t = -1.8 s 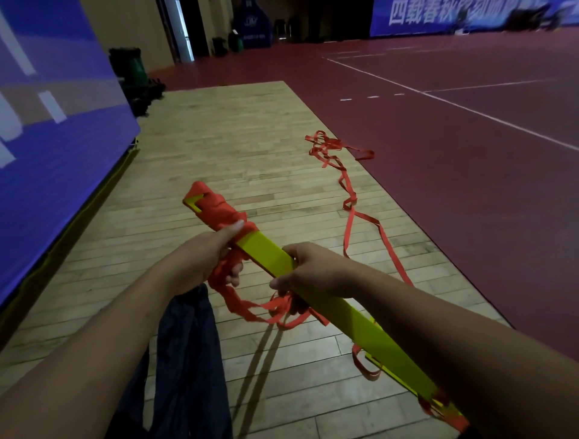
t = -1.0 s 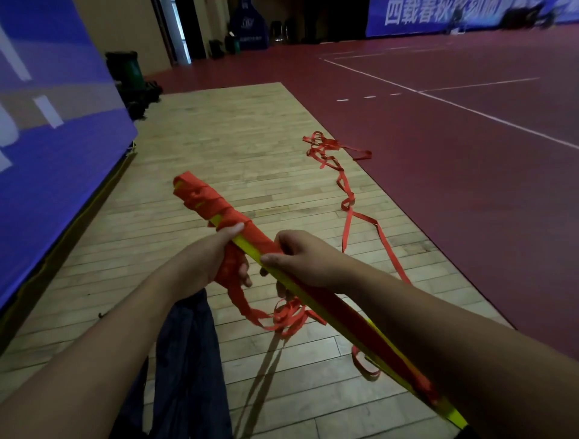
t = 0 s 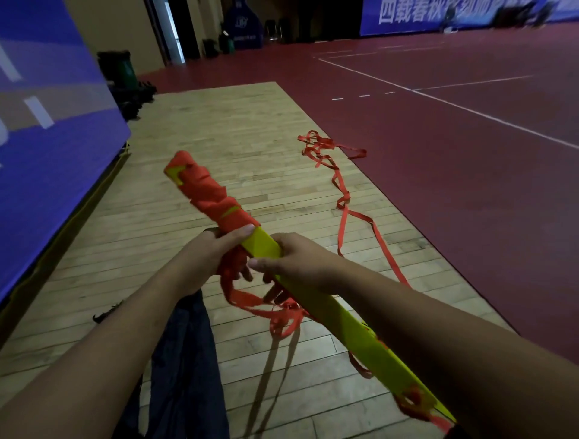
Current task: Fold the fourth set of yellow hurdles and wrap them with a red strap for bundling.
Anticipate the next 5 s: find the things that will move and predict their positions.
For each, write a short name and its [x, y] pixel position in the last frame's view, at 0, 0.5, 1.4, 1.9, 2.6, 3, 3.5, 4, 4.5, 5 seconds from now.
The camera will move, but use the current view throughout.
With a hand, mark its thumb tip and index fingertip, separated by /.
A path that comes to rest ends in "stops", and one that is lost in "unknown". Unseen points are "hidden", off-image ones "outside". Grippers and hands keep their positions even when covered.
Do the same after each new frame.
yellow hurdle bundle with red strap: [285, 270] [254, 251] [258, 250] [267, 244] [249, 241] [245, 247] [238, 243] [244, 240] [254, 239] [242, 236]
left hand: [262, 228]/[258, 241] [240, 211]/[243, 239] [250, 224]/[259, 234] [247, 229]/[255, 255] [243, 215]/[248, 245] [229, 211]/[238, 230] [232, 218]/[242, 229] [245, 214]/[244, 236] [242, 228]/[246, 243] [246, 223]/[250, 241]
right hand: [252, 261]/[257, 260] [250, 251]/[265, 232] [252, 251]/[255, 259] [268, 256]/[266, 253] [256, 263]/[269, 252] [254, 268]/[256, 269] [253, 258]/[263, 266] [248, 260]/[261, 260] [264, 267]/[268, 254] [260, 245]/[268, 241]

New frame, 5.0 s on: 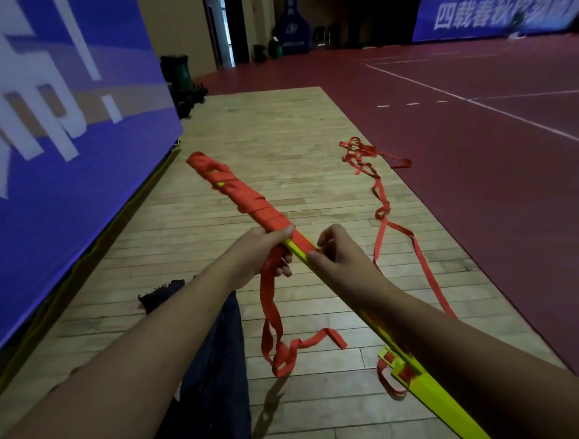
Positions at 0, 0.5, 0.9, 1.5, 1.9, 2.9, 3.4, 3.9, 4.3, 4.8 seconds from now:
yellow hurdle bundle with red strap: [289, 237] [301, 236] [292, 237] [286, 237] [286, 236] [297, 238] [269, 232] [291, 220] [264, 225] [279, 210]
left hand: [294, 225]/[295, 243] [295, 220]/[297, 249] [288, 227]/[302, 239] [288, 226]/[299, 237] [293, 219]/[297, 231] [298, 226]/[301, 253] [279, 229]/[293, 232] [300, 224]/[302, 245] [278, 224]/[290, 229] [295, 215]/[296, 239]
right hand: [306, 249]/[315, 245] [303, 252]/[303, 263] [295, 255]/[298, 269] [298, 246]/[304, 251] [298, 255]/[295, 257] [303, 266]/[313, 255] [288, 261]/[287, 270] [301, 252]/[306, 248] [289, 261]/[286, 270] [301, 256]/[306, 251]

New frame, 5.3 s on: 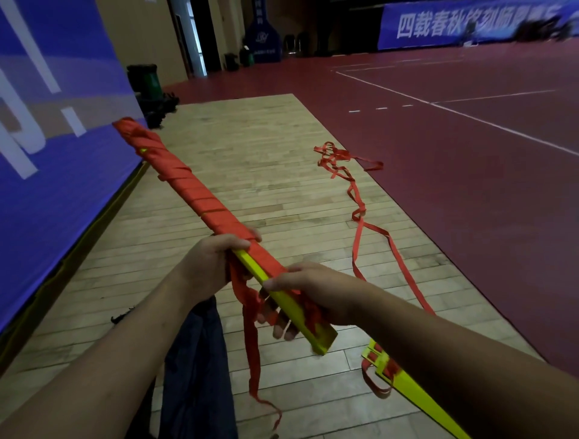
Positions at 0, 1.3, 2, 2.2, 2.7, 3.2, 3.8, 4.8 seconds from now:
yellow hurdle bundle with red strap: [224, 226] [237, 193] [279, 185] [247, 205] [253, 220] [241, 226] [236, 221] [245, 238]
left hand: [253, 246]/[264, 241] [260, 226]/[273, 240] [271, 211]/[277, 225] [269, 209]/[301, 206] [270, 225]/[275, 244] [267, 253]/[277, 253] [269, 230]/[275, 248] [260, 235]/[261, 253]
right hand: [264, 288]/[260, 290] [275, 237]/[293, 253] [306, 225]/[307, 247] [289, 240]/[287, 270] [279, 246]/[285, 273] [271, 256]/[288, 271] [274, 282]/[278, 292] [274, 281]/[275, 282]

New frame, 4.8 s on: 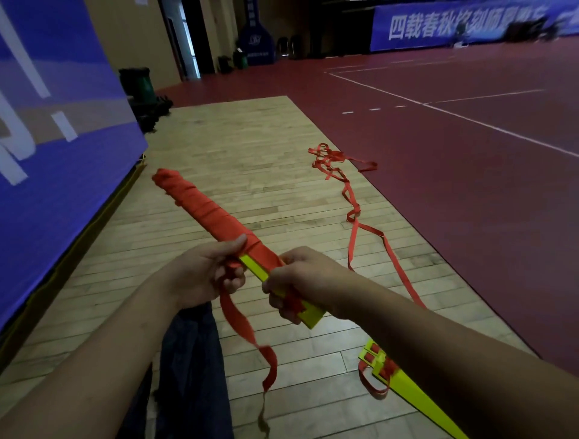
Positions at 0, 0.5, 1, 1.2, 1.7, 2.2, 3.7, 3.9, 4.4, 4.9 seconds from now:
yellow hurdle bundle with red strap: [237, 243] [219, 228] [227, 239] [213, 235] [238, 238] [225, 236] [331, 233] [331, 241] [339, 220] [339, 210]
left hand: [252, 240]/[254, 258] [249, 237]/[256, 237] [268, 250]/[263, 268] [249, 247]/[251, 253] [263, 241]/[266, 266] [252, 242]/[259, 255] [339, 345]/[347, 333] [341, 345]/[345, 337] [350, 354]/[338, 333] [347, 348]/[333, 348]
right hand: [267, 286]/[267, 286] [253, 280]/[252, 292] [277, 286]/[274, 275] [261, 275]/[267, 275] [272, 283]/[277, 285] [252, 273]/[248, 282] [319, 202]/[310, 212] [313, 211]/[313, 217] [332, 182]/[328, 195] [320, 193]/[324, 191]

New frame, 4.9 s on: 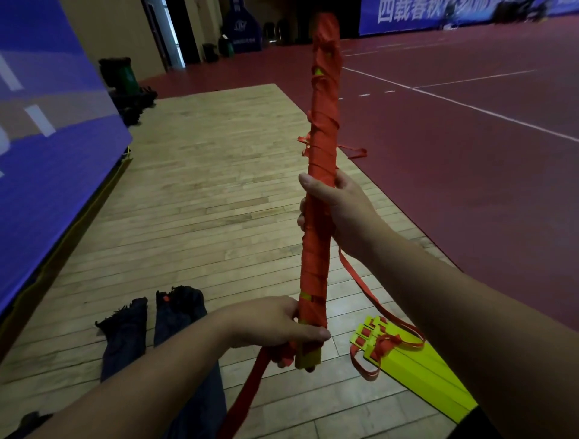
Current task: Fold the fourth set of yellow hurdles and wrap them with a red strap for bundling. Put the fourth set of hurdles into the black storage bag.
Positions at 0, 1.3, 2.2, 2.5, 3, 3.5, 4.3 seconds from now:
yellow hurdle bundle with red strap: [319, 195] [316, 196] [315, 202] [316, 217] [312, 193] [230, 218] [147, 266]
left hand: [330, 333]/[317, 333] [323, 331]/[322, 324] [307, 337]/[315, 324] [306, 339]/[316, 330] [315, 308]/[293, 303] [243, 291]/[242, 290] [145, 330]/[151, 324]
right hand: [298, 178]/[304, 176] [316, 174]/[309, 187] [300, 189]/[303, 185] [289, 217]/[294, 211] [283, 198]/[292, 204] [237, 222]/[223, 241] [150, 300]/[151, 292]

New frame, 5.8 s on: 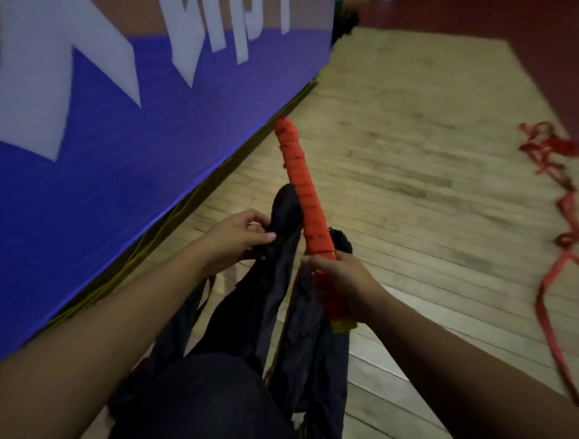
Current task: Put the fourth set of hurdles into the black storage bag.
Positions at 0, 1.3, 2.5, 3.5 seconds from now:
yellow hurdle bundle with red strap: [314, 222] outside outside outside
black storage bag: [258, 281] outside outside outside
left hand: [275, 237]/[275, 229] outside outside outside
right hand: [301, 260]/[309, 260] outside outside outside

